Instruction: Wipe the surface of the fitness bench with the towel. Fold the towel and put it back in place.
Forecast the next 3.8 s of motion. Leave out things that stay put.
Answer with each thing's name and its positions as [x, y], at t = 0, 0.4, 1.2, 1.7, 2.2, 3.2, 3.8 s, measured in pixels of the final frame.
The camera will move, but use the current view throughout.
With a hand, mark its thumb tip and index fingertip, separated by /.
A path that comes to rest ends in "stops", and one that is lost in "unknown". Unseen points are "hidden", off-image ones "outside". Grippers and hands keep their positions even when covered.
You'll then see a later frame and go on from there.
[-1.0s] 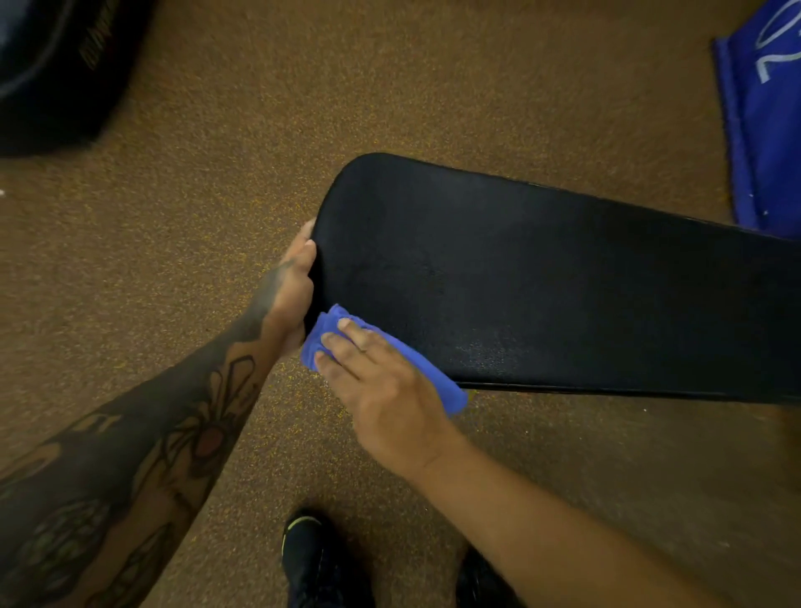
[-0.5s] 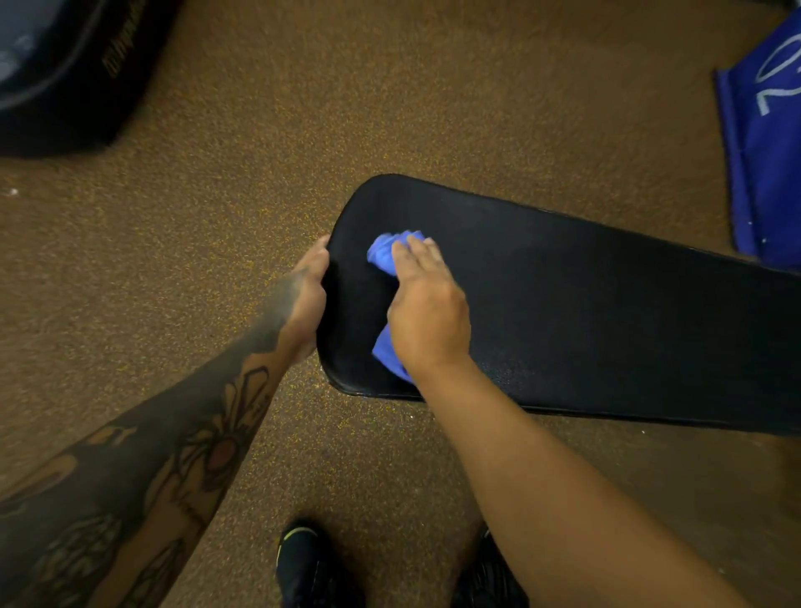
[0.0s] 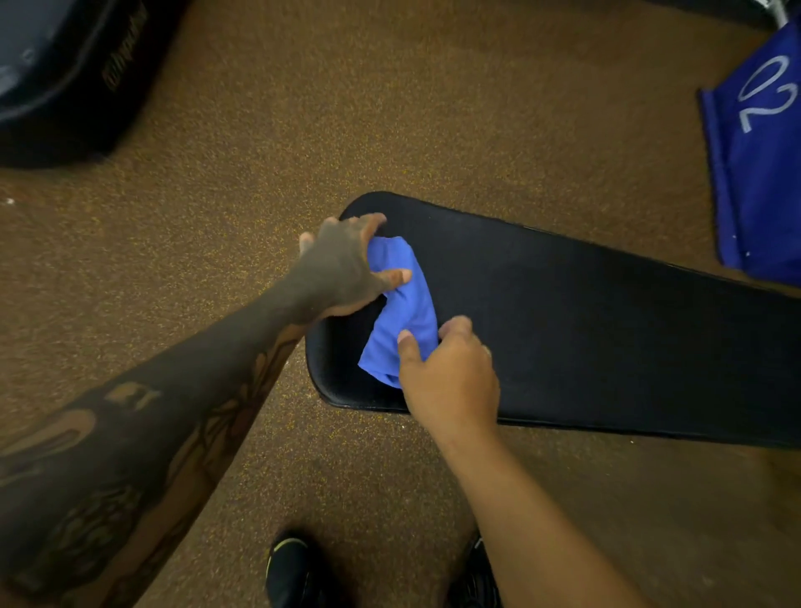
blue towel: [400, 311] [414, 301] [529, 229] outside hidden outside outside
left hand: [407, 272]/[383, 222] [381, 256]/[377, 245] [470, 142]/[468, 160] outside unknown
right hand: [407, 332]/[435, 338] [441, 321]/[454, 311] [607, 212]/[607, 233] unknown

